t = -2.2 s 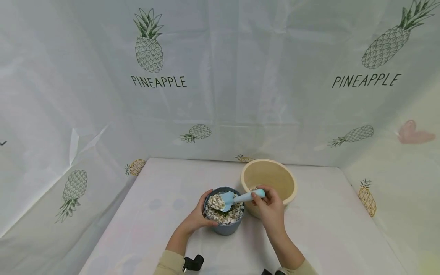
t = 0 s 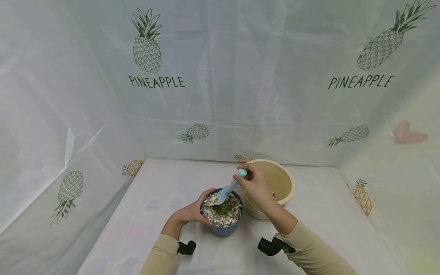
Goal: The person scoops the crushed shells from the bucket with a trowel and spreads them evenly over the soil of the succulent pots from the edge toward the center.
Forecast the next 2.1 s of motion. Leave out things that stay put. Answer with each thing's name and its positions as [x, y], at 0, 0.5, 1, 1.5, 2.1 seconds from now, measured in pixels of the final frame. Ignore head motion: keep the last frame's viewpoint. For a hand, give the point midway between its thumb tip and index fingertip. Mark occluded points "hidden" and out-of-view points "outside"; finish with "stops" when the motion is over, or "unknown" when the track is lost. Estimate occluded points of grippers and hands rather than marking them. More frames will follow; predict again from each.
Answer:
light blue plastic trowel: [228, 189] [230, 189] [234, 187] [237, 185] [249, 181]
right hand: [236, 174] [238, 174] [244, 173] [246, 172] [263, 170]

